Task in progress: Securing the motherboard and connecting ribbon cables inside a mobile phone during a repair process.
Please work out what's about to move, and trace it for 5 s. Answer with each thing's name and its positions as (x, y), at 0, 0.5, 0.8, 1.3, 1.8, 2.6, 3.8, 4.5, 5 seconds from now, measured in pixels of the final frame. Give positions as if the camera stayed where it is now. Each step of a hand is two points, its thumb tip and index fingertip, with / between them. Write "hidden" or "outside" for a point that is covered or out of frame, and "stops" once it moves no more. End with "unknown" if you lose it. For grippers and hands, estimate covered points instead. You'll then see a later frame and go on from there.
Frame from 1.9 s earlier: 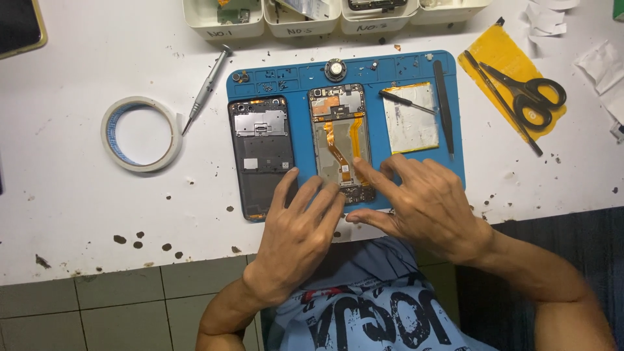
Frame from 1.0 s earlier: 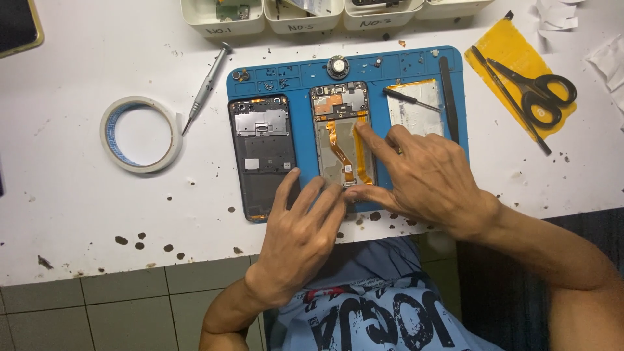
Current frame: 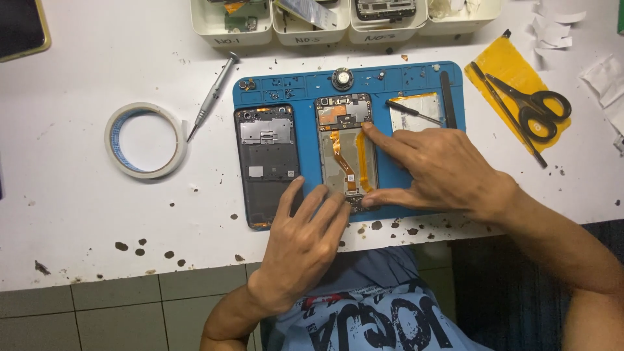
right hand: (369, 209)/(363, 123) (367, 225)/(358, 148) (372, 237)/(363, 162) (374, 221)/(369, 186) (371, 225)/(366, 176) (368, 212)/(359, 145) (369, 199)/(367, 122) (378, 227)/(358, 153) (384, 240)/(358, 177)

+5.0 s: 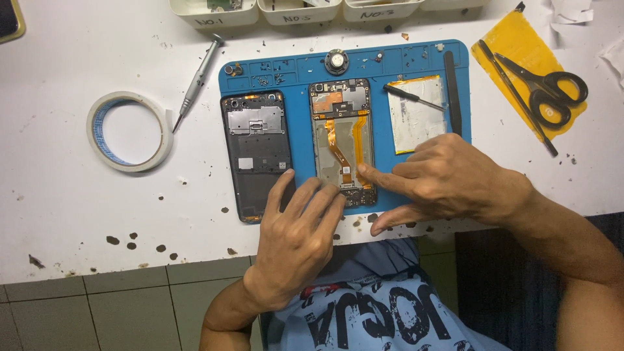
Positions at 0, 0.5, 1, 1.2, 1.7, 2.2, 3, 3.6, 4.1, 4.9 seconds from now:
right hand: (380, 235)/(354, 169) (378, 235)/(355, 175) (388, 240)/(361, 174) (387, 233)/(362, 177) (382, 230)/(352, 172) (386, 222)/(361, 171) (378, 181)/(366, 109) (377, 213)/(353, 152) (380, 208)/(357, 186) (379, 214)/(376, 192)

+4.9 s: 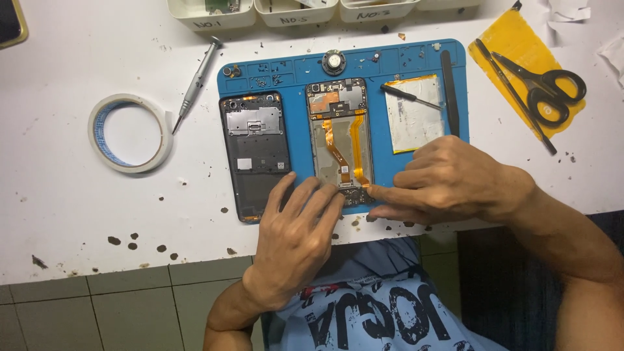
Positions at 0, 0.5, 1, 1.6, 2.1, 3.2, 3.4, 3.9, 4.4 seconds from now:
right hand: (378, 214)/(374, 192) (374, 212)/(362, 178) (379, 225)/(357, 178) (373, 206)/(351, 141) (371, 187)/(364, 107) (379, 218)/(372, 187) (380, 215)/(368, 184) (374, 213)/(361, 173) (381, 218)/(357, 181)

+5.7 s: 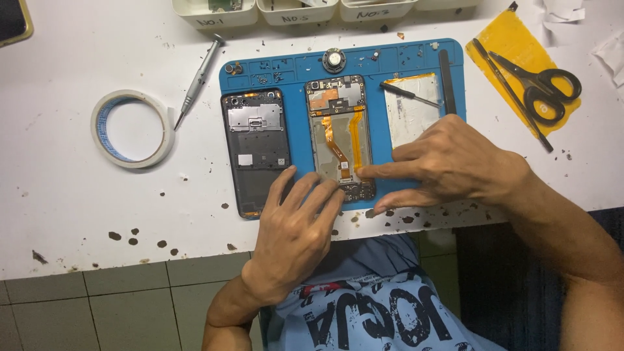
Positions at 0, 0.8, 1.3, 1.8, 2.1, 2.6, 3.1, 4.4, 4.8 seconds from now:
left hand: (335, 200)/(339, 193) (337, 201)/(340, 191) (332, 201)/(336, 192) (336, 183)/(352, 164) (339, 184)/(362, 165) (329, 190)/(374, 168) (343, 184)/(365, 168) (326, 127)/(332, 113) (328, 177)/(352, 148)
right hand: (385, 218)/(361, 174) (368, 175)/(358, 116) (373, 192)/(360, 171) (377, 216)/(369, 189) (370, 221)/(369, 189) (371, 215)/(372, 184) (369, 214)/(368, 184) (363, 218)/(361, 174) (358, 219)/(362, 172)

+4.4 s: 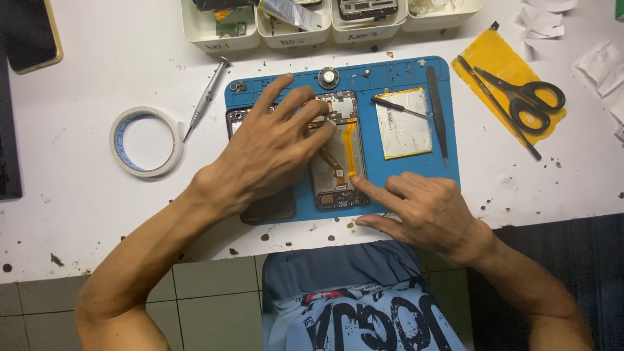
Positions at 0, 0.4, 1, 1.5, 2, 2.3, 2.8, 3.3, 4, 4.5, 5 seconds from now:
yellow ribbon cable: (349, 152) (346, 152) (349, 154) (350, 157) (350, 157) (336, 146) stops
copper-orange bent ribbon cable: (331, 160) (331, 160) (331, 160) (331, 160) (331, 160) (331, 160) (331, 160) (331, 160) (315, 155) stops
left hand: (321, 137)/(327, 124) (324, 184)/(345, 157) (324, 162)/(354, 137) (334, 152)/(352, 133) (328, 149)/(348, 130) (300, 100)/(310, 73) (180, 58)/(201, 97) (276, 126)/(285, 105) (309, 168)/(327, 146) (307, 158)/(324, 144) (310, 159)/(318, 140)
right hand: (358, 223)/(355, 181) (353, 224)/(356, 179) (352, 225)/(356, 180) (353, 225)/(356, 181) (355, 226)/(356, 179) (396, 117)/(400, 104) (421, 53)/(423, 47) (384, 144)/(380, 112) (353, 210)/(338, 168) (349, 209)/(338, 171) (341, 209)/(334, 157)

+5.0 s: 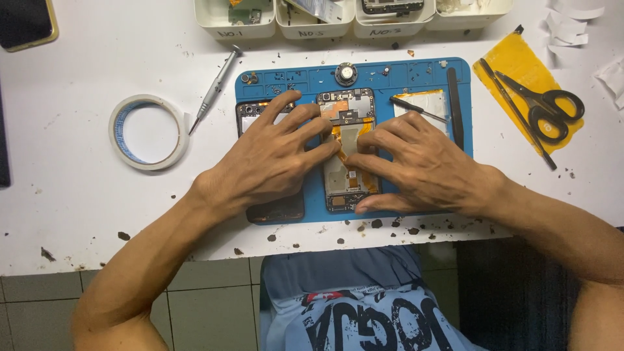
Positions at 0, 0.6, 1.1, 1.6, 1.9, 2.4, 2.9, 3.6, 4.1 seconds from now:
left hand: (324, 159)/(335, 139) (324, 147)/(333, 130) (311, 128)/(332, 112) (303, 129)/(332, 111) (306, 129)/(331, 112) (311, 134)/(332, 113) (312, 133)/(333, 112) (311, 134)/(333, 123) (319, 163)/(345, 151)
right hand: (356, 212)/(350, 158) (356, 213)/(352, 157) (359, 200)/(346, 144) (355, 215)/(341, 145) (360, 221)/(344, 155) (366, 232)/(354, 170) (370, 240)/(354, 178) (375, 244)/(356, 184) (376, 238)/(355, 186)

